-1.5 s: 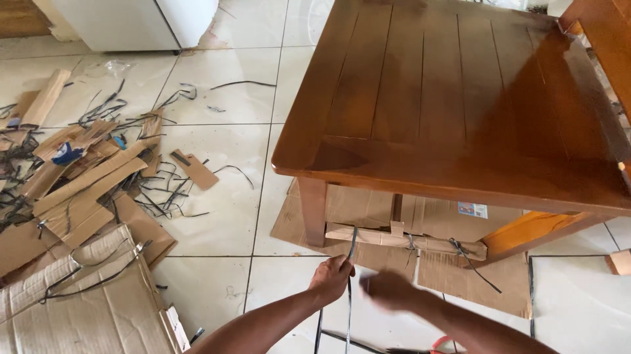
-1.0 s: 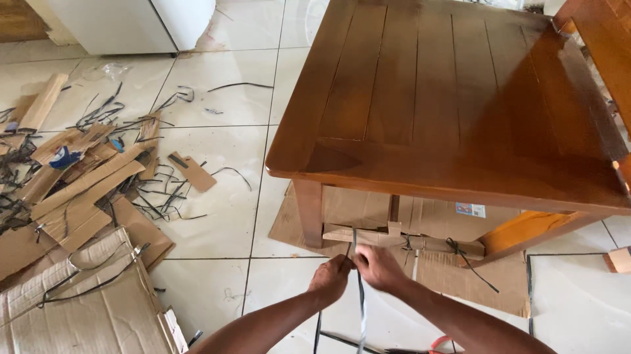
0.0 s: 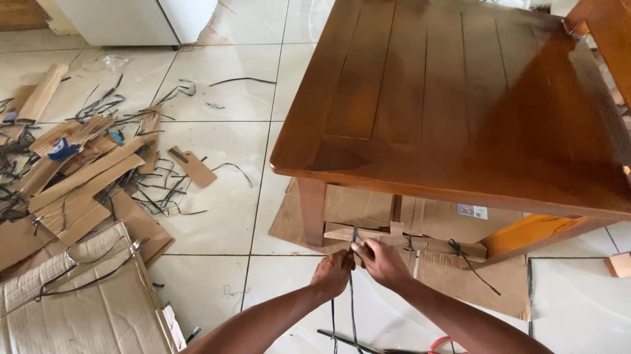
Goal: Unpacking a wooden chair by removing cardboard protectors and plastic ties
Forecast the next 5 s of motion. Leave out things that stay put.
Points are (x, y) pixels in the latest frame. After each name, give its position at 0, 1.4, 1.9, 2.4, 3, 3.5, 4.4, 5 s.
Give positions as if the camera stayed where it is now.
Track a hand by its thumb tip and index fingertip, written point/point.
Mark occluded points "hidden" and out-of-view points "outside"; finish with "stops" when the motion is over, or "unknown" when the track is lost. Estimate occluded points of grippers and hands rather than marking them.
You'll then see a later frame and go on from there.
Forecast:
long black plastic tie strap: (351, 290) (348, 287) (369, 284) (371, 280) (373, 293) (374, 292) (379, 303) (386, 314)
left hand: (349, 261)/(350, 269) (352, 257)/(354, 266) (345, 252)/(344, 260) (345, 251)/(344, 263) (350, 246)/(352, 240) (351, 233)/(351, 237) (347, 237)/(353, 251) (330, 237)/(341, 223)
right hand: (355, 250)/(359, 255) (354, 245)/(359, 250) (359, 233)/(361, 233) (354, 222)/(353, 224) (357, 247)/(351, 237) (353, 242)/(349, 248) (354, 255)/(346, 263) (360, 252)/(360, 256)

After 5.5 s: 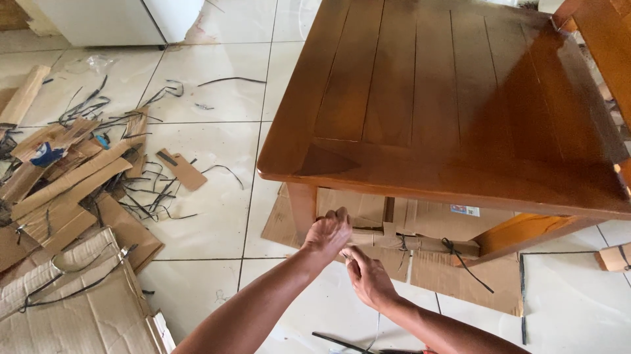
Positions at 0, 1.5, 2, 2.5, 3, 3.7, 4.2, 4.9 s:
long black plastic tie strap: (379, 320) (333, 304) (359, 313) (365, 303) (379, 306) (363, 303) (366, 308) (377, 307)
left hand: (329, 227)/(331, 219) (346, 227)/(345, 228) (344, 213)/(344, 220) (339, 229)/(336, 231) (338, 241)/(340, 239) (338, 242)/(341, 233) (337, 245)/(338, 227) (334, 242)/(337, 229)
right hand: (349, 267)/(342, 255) (349, 250)/(342, 256) (351, 252)/(348, 244) (357, 236)/(349, 237) (345, 242)/(343, 238) (348, 237)/(350, 234) (342, 236)/(344, 236) (347, 243)/(344, 235)

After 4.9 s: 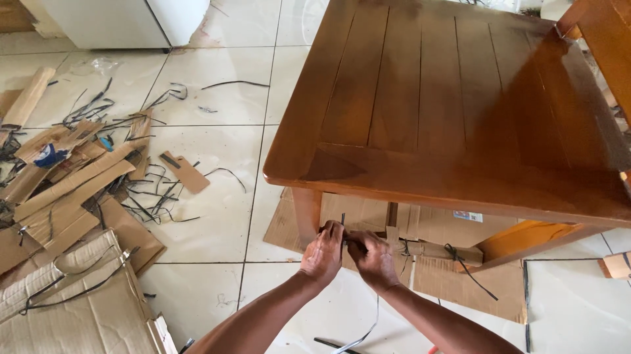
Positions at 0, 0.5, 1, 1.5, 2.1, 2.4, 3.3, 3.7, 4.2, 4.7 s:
long black plastic tie strap: (378, 310) (381, 310) (371, 309) (374, 319) (349, 271) (333, 302) (289, 335) stops
red-handled scissors: (432, 350) (432, 350) (432, 350) (432, 350) (432, 350) (432, 350) outside (414, 345) (377, 319) (363, 296)
left hand: (336, 244)/(339, 231) (341, 241)/(342, 236) (341, 244)/(341, 243) (335, 242)/(345, 221) (332, 238)/(344, 221) (344, 262)/(344, 261) (336, 258)/(332, 265) (331, 259)/(330, 259) (331, 258)/(330, 262) (333, 257)/(334, 259)
right hand: (349, 245)/(347, 237) (352, 246)/(347, 242) (349, 247)/(346, 245) (356, 261)/(355, 260) (349, 287)/(349, 277) (338, 317)/(334, 311) (434, 351)/(427, 340) outside/(416, 338) (377, 313)/(370, 307) (365, 295)/(357, 284)

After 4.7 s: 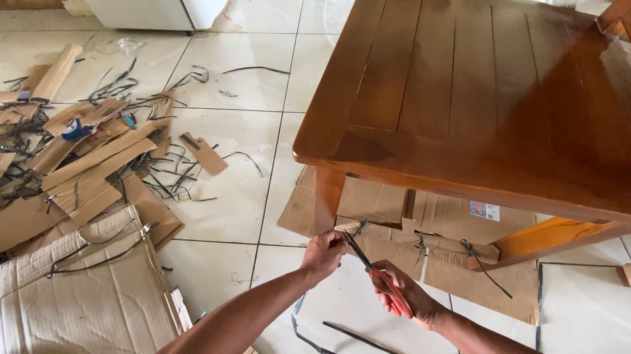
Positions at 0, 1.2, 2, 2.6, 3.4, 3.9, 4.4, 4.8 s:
long black plastic tie strap: (295, 315) (295, 314) (292, 314) (287, 321) (297, 319) (298, 319) (304, 318) (336, 317)
red-handled scissors: (381, 279) (383, 275) (387, 275) (384, 297) (391, 319) stops
left hand: (345, 246)/(347, 248) (347, 247)/(347, 253) (348, 249)/(348, 254) (343, 264)/(344, 263) (350, 240)/(347, 240) (351, 238)/(346, 237) (341, 234)/(345, 238) (325, 220)/(341, 246)
right hand: (376, 284)/(368, 274) (371, 272)/(367, 273) (379, 276)/(373, 274) (376, 307)/(379, 295) (361, 241)/(357, 232) (361, 238)/(357, 236) (363, 253)/(359, 249) (334, 282)/(325, 291)

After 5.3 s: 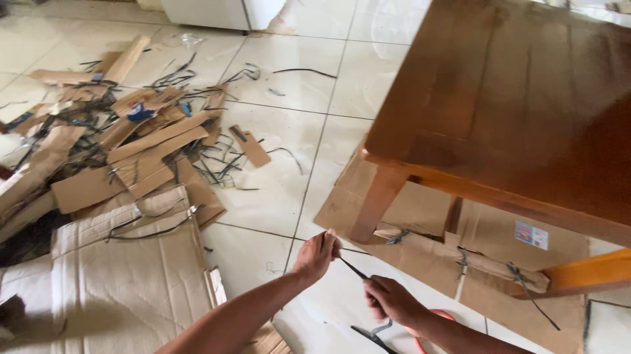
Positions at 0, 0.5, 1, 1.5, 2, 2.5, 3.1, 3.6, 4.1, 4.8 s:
long black plastic tie strap: (361, 275) (357, 277) (326, 293) (283, 299) (247, 303) (235, 295) (246, 274) (183, 333) (220, 303) (281, 268)
large pale creased cardboard sheet: (133, 275) (133, 275) (133, 275) (133, 275) outside outside (100, 350) outside outside outside
large cardboard sheet with folded edge: (25, 305) (25, 305) (25, 305) (25, 305) (25, 305) (25, 305) (25, 305) (159, 277) (150, 292) (123, 310)
left hand: (332, 231)/(338, 254) (265, 272)/(255, 274) (244, 286)/(238, 283) (217, 297)/(206, 272) (198, 323)/(188, 298) outside outside outside/(189, 349) outside/(200, 344) (217, 327)/(173, 310)
right hand: (368, 284)/(370, 300) (366, 282)/(368, 303) (324, 302)/(330, 300) (286, 306)/(296, 310) (243, 309)/(255, 315) (227, 303)/(244, 294) (249, 292)/(249, 274) (197, 334)/(194, 331) (225, 313)/(225, 315) (234, 251)/(236, 248)

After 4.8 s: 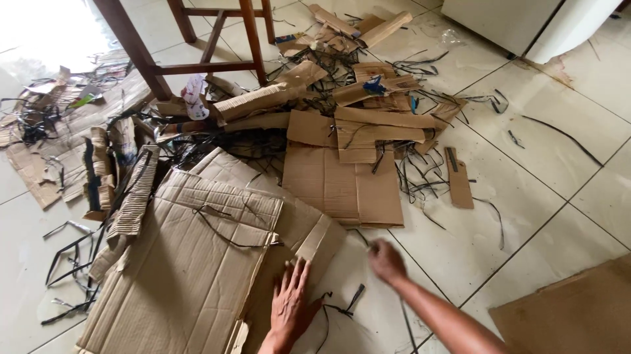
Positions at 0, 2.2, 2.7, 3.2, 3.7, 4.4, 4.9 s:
long black plastic tie strap: (399, 300) hidden (400, 237) (451, 242) (484, 272) (479, 313) (475, 282)
large pale creased cardboard sheet: (182, 267) (182, 249) (184, 252) (215, 242) stops
brown cardboard piece with flaps: (342, 184) hidden (354, 257) (382, 260) (403, 259) (394, 280) (394, 286)
left hand: (323, 302)/(306, 263) (314, 294)/(308, 258) (314, 294)/(306, 259) (344, 332)/(325, 314) (379, 307)/(357, 282) (360, 342)/(373, 318) outside/(370, 321)

